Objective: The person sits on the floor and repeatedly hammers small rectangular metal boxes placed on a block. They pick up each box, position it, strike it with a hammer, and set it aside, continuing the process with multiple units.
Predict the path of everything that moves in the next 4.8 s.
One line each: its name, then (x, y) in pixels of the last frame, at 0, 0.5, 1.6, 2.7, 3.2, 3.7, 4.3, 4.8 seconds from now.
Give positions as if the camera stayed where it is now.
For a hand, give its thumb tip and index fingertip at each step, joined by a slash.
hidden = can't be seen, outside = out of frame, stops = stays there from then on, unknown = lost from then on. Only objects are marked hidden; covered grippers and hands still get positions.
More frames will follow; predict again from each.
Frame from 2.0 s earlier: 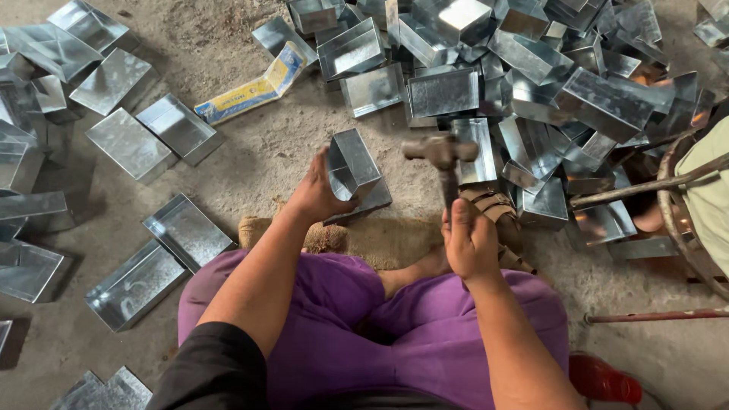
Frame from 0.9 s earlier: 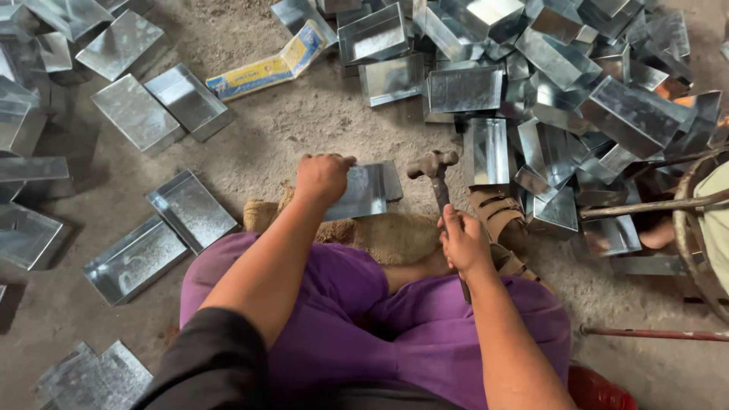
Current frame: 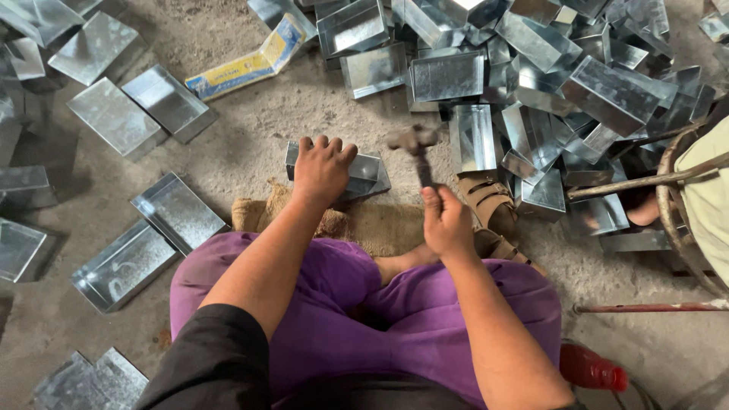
ball-peen hammer: (424, 173) (460, 154) (454, 158) (412, 182) (421, 181) (420, 181) (434, 171) (413, 175)
rectangular sheet-metal box: (335, 169) (379, 164) (375, 165) (329, 170) (339, 174) (337, 183) (322, 169) (323, 171)
left hand: (341, 160)/(346, 155) (350, 160)/(350, 146) (348, 162)/(345, 148) (336, 161)/(347, 158) (343, 165)/(335, 142) (315, 185)/(317, 135) (332, 161)/(340, 158) (332, 159)/(339, 157)
right hand: (425, 191)/(425, 198) (449, 191)/(453, 189) (443, 183)/(443, 188) (411, 200)/(420, 188) (416, 200)/(420, 198) (417, 201)/(419, 201) (429, 193)/(436, 189) (409, 194)/(415, 185)

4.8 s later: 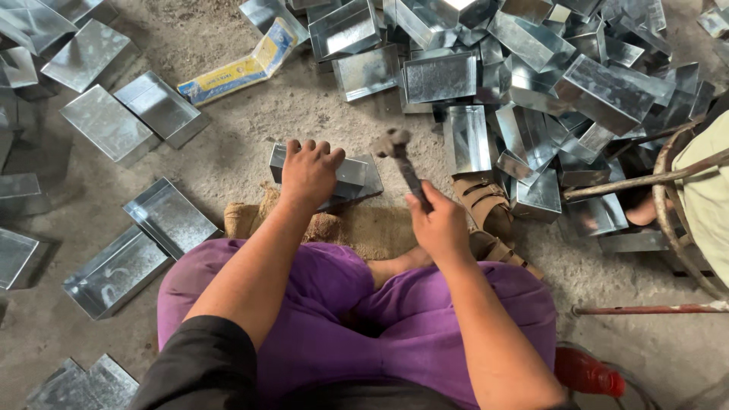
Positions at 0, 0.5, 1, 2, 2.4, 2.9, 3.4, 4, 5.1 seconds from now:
ball-peen hammer: (410, 175) (431, 171) (547, 103) (467, 153) (407, 182) (409, 185) (431, 179) (529, 183) (448, 162)
rectangular sheet-metal box: (320, 172) (323, 168) (368, 165) (323, 174) (325, 175) (324, 183) (327, 175) (315, 195) (341, 153)
left hand: (330, 161)/(336, 158) (336, 157)/(338, 150) (340, 162)/(337, 148) (329, 167)/(346, 156) (331, 167)/(345, 158) (322, 162)/(329, 149) (329, 214)/(324, 142) (323, 187)/(299, 152) (347, 195)/(315, 129)
right hand: (406, 194)/(413, 185) (426, 191)/(436, 189) (472, 156)/(477, 135) (454, 187)/(459, 175) (407, 205)/(418, 191) (408, 206)/(414, 201) (420, 199)/(424, 195) (497, 210)/(499, 189) (444, 188)/(448, 200)

